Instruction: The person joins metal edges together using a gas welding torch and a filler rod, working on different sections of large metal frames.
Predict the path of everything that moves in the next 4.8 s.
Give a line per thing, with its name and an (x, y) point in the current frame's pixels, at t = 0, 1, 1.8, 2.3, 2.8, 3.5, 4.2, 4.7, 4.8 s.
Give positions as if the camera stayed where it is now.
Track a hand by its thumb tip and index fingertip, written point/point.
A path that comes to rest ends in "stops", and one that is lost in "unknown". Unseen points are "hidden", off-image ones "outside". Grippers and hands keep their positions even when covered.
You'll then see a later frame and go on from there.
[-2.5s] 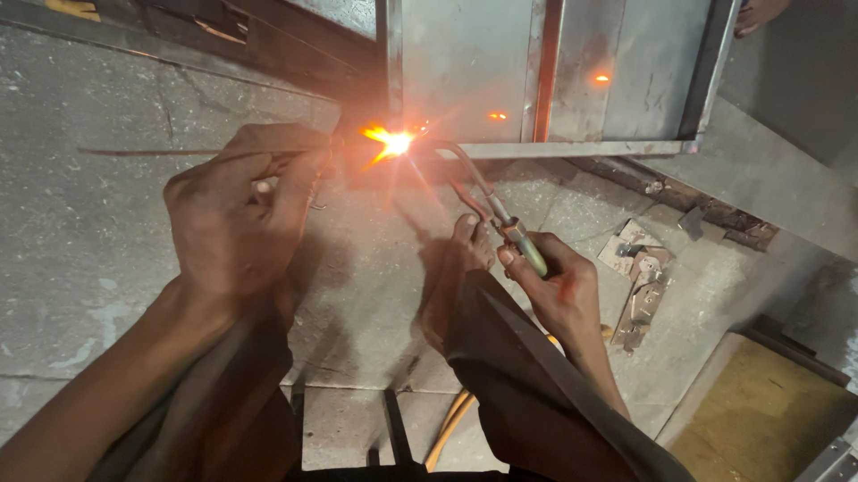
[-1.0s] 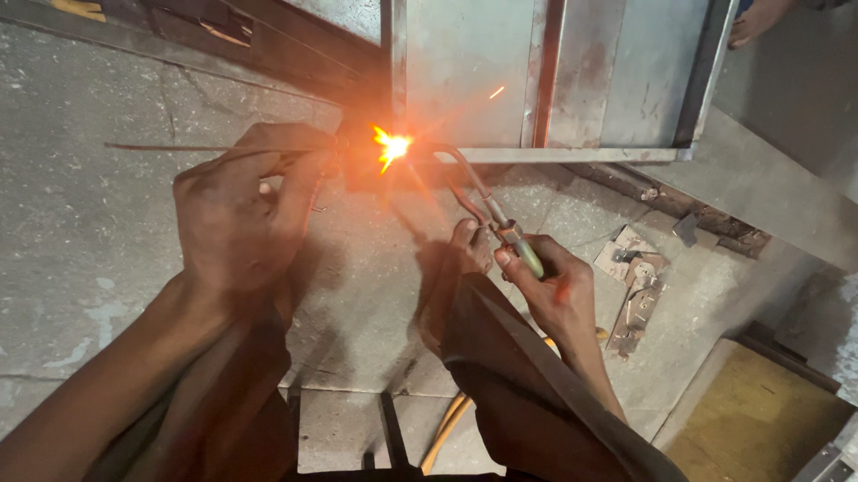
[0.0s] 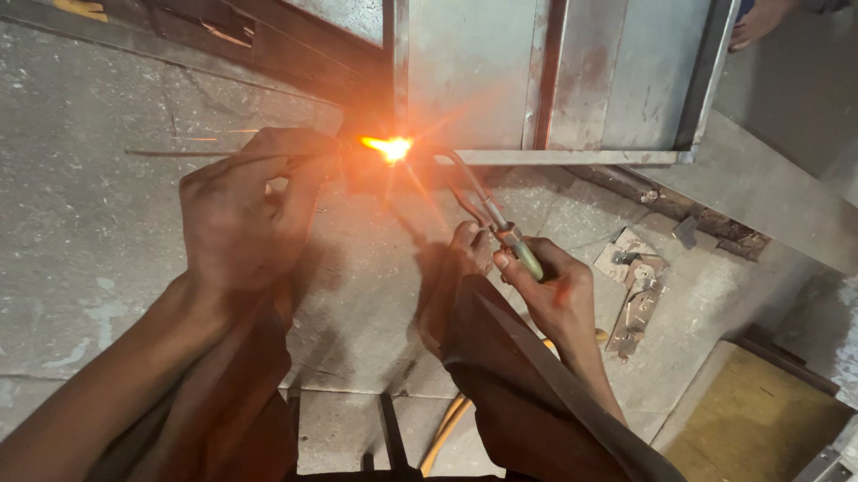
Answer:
gas welding torch: (503, 228) (503, 227) (575, 247) (604, 271) (587, 273) (586, 274) (549, 317) stops
thin filler rod: (255, 154) (224, 130) hidden hidden (254, 167) (275, 168) (442, 264) (436, 282) (435, 281)
left hand: (312, 157)/(331, 147) (306, 144)/(308, 138) outside (406, 3)/(410, 2) (242, 168)/(239, 160) (268, 171)/(265, 165) (426, 278)/(460, 263) (429, 283)/(460, 266) (430, 285)/(461, 265)
right hand: (501, 259)/(508, 245) (501, 260)/(511, 246) (566, 284)/(574, 277) (598, 295)/(602, 282) (580, 300)/(579, 298) (579, 301)/(583, 305) (549, 327)/(562, 321) (541, 324)/(556, 313) (541, 324)/(554, 315)

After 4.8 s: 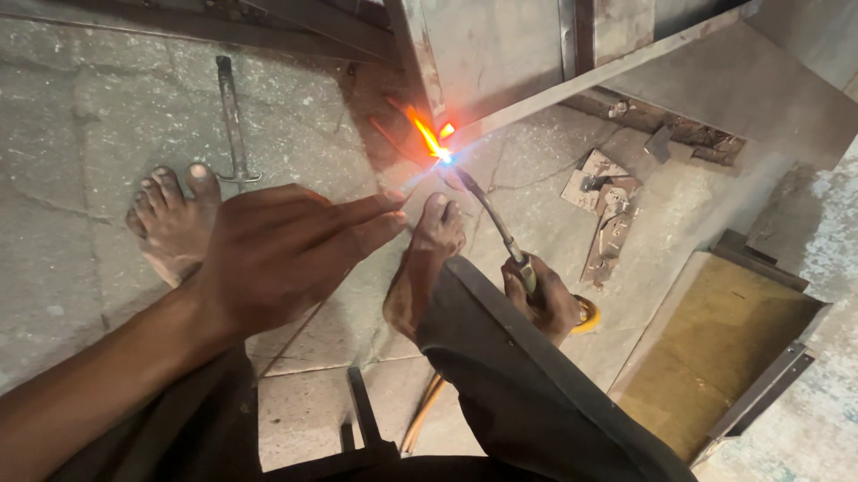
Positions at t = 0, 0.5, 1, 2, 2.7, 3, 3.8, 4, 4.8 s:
left hand: (361, 245)/(392, 217) (358, 248)/(390, 217) (362, 245)/(391, 214) (346, 248)/(381, 217) (345, 254)/(381, 222) (340, 248)/(378, 218) (345, 253)/(379, 218) (347, 250)/(382, 215) (338, 252)/(370, 221)
right hand: (512, 268)/(526, 256) (513, 263)/(524, 249) (513, 266)/(523, 253) (512, 263)/(519, 249) (505, 268)/(509, 274) (519, 258)/(519, 252) (518, 262)/(517, 258) (505, 266)/(507, 269) (514, 261)/(513, 255)

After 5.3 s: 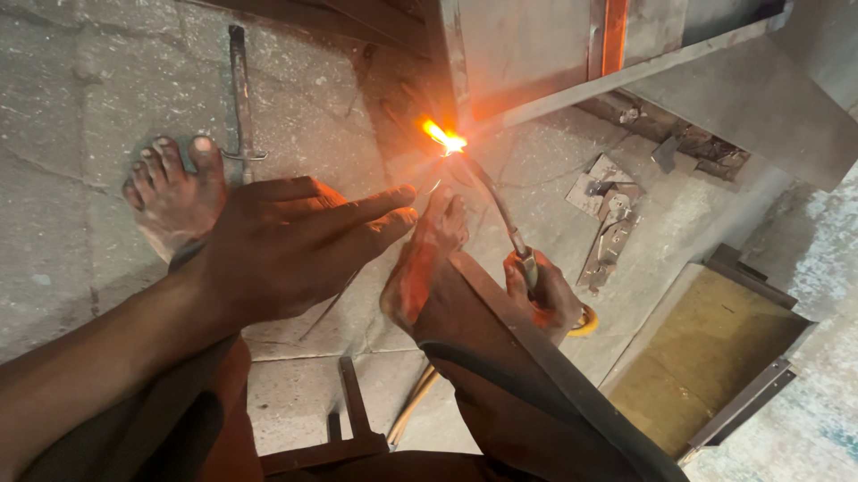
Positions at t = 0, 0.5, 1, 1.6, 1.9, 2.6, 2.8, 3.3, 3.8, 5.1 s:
gas welding torch: (521, 248) (517, 246) (517, 247) (518, 244) (515, 243) (516, 242) (516, 244) (516, 246) (515, 246) (527, 172)
thin filler rod: (381, 241) (375, 238) (375, 239) (374, 234) (372, 230) (370, 229) (369, 229) (374, 231) (374, 224) outside
left hand: (358, 245)/(394, 218) (354, 245)/(389, 217) (353, 243)/(385, 220) (348, 247)/(385, 217) (352, 239)/(382, 215) (346, 240)/(377, 215) (344, 238)/(374, 211) (349, 231)/(384, 211) (356, 236)/(384, 209) outside
right hand: (514, 261)/(516, 255) (503, 262)/(502, 264) (507, 259)/(506, 260) (515, 260)/(517, 251) (511, 256)/(510, 258) (502, 258)/(503, 263) (494, 258)/(495, 269) (507, 257)/(511, 251) (508, 261)/(517, 251) (521, 218)/(526, 215)

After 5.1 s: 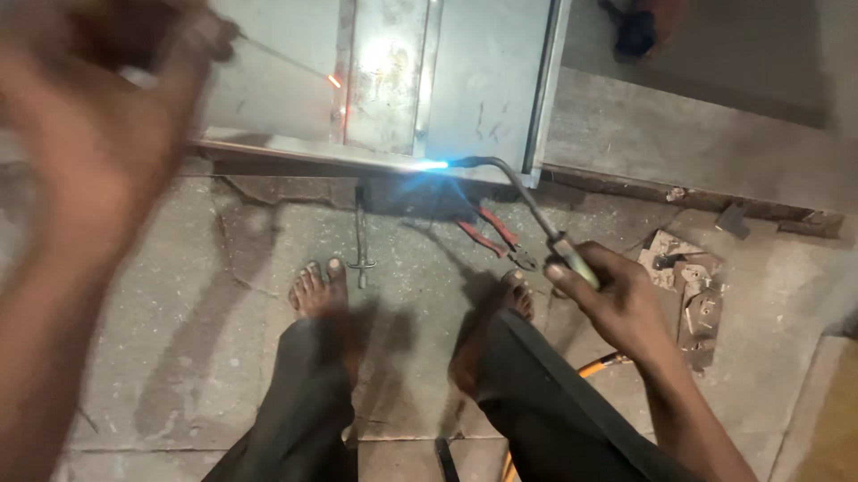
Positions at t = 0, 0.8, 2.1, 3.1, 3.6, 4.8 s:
gas welding torch: (555, 240) (511, 229) (511, 227) (509, 223) (506, 222) (501, 223)
thin filler rod: (241, 37) (283, 93) (286, 89) (285, 95) (289, 96) (298, 108)
left hand: (247, 131)/(235, 108) (303, 107)/(303, 111) (306, 105)/(303, 93) (298, 107)/(298, 96) (296, 105)/(296, 96) (297, 102)/(291, 100)
right hand: (557, 277)/(566, 275) (510, 256)/(517, 250) (507, 255)/(515, 239) (503, 251)/(513, 244) (501, 248)/(510, 242) (499, 253)/(506, 249)

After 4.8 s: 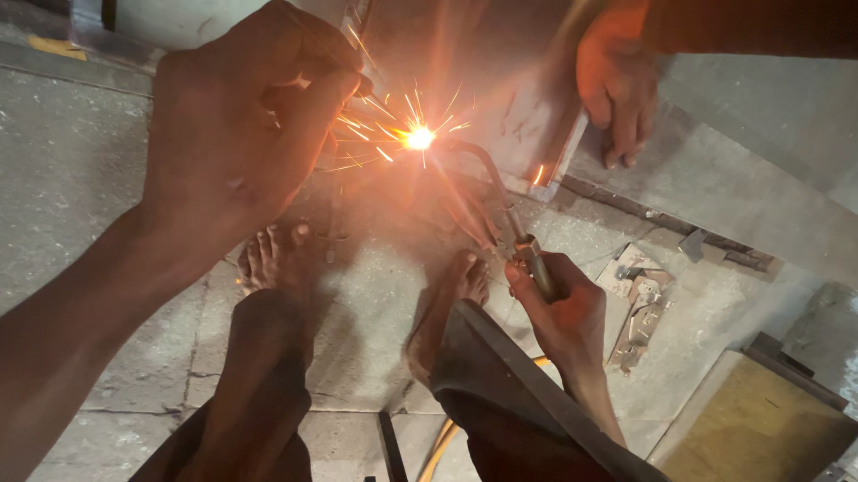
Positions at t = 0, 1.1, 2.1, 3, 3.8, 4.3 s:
gas welding torch: (521, 238) (521, 237) (518, 236) (519, 237) (521, 235) (511, 224)
thin filler rod: (349, 78) (355, 78) (364, 83) (370, 91) (363, 85) (289, 58)
left hand: (350, 71)/(340, 63) (350, 66)/(344, 63) (348, 69)/(346, 66) (352, 78)/(350, 78) (338, 82)/(337, 74) (243, 44)/(257, 46)
right hand: (513, 272)/(518, 265) (512, 269)/(522, 257) (512, 269)/(519, 261) (510, 272)/(517, 265) (513, 267)/(520, 261) (500, 257)/(508, 242)

